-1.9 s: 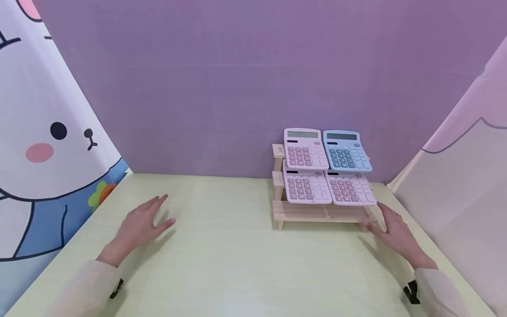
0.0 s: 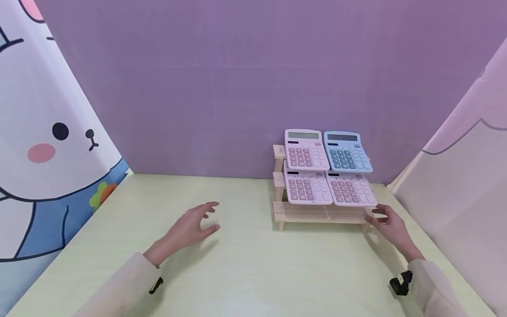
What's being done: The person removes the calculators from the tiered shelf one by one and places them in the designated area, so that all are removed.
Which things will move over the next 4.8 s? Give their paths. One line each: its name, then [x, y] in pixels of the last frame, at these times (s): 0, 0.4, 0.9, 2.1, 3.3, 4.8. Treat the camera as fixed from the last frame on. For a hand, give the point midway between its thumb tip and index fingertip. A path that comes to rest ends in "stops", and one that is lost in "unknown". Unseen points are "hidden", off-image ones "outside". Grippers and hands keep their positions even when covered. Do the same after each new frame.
left hand: [217, 215] [231, 219] [250, 219] [269, 205] [275, 209] [275, 209]

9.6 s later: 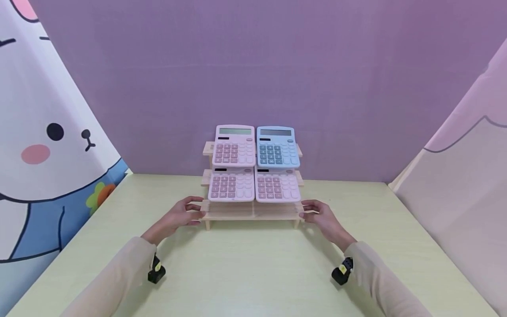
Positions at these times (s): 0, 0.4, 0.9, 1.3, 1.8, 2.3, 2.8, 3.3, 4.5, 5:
right hand: [300, 210] [300, 209] [305, 207] [309, 199] [314, 183] [308, 173] [298, 169] [296, 164] stops

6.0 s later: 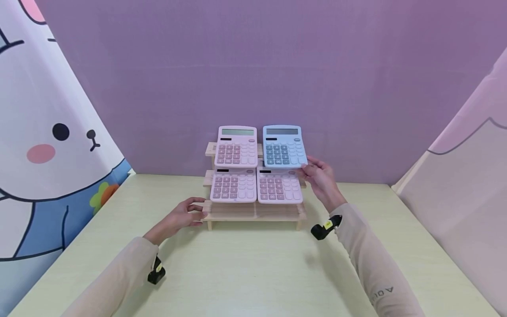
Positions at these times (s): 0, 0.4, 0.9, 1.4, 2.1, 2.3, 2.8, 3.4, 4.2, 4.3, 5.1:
blue calculator: [284, 146] [291, 146] [303, 148] [314, 150] [327, 155] [328, 159] [329, 167] [327, 180] [326, 194] stops
right hand: [303, 161] [310, 162] [321, 164] [332, 166] [346, 172] [347, 174] [348, 184] [345, 195] [345, 207] stops

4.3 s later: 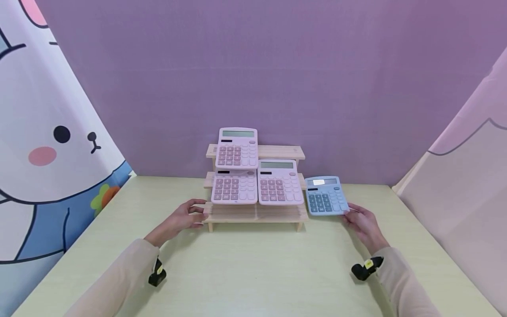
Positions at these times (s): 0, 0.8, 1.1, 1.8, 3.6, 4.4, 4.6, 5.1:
right hand: [345, 209] [345, 211] [344, 212] [345, 214] [346, 216] [344, 205] [340, 203] [329, 195]

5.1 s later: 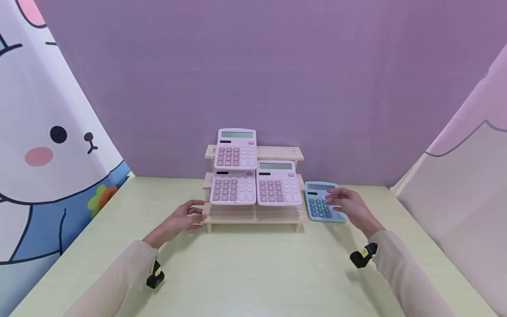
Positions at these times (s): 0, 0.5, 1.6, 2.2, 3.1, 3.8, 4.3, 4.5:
right hand: [327, 196] [314, 187] [283, 174] [266, 170] [253, 165] stops

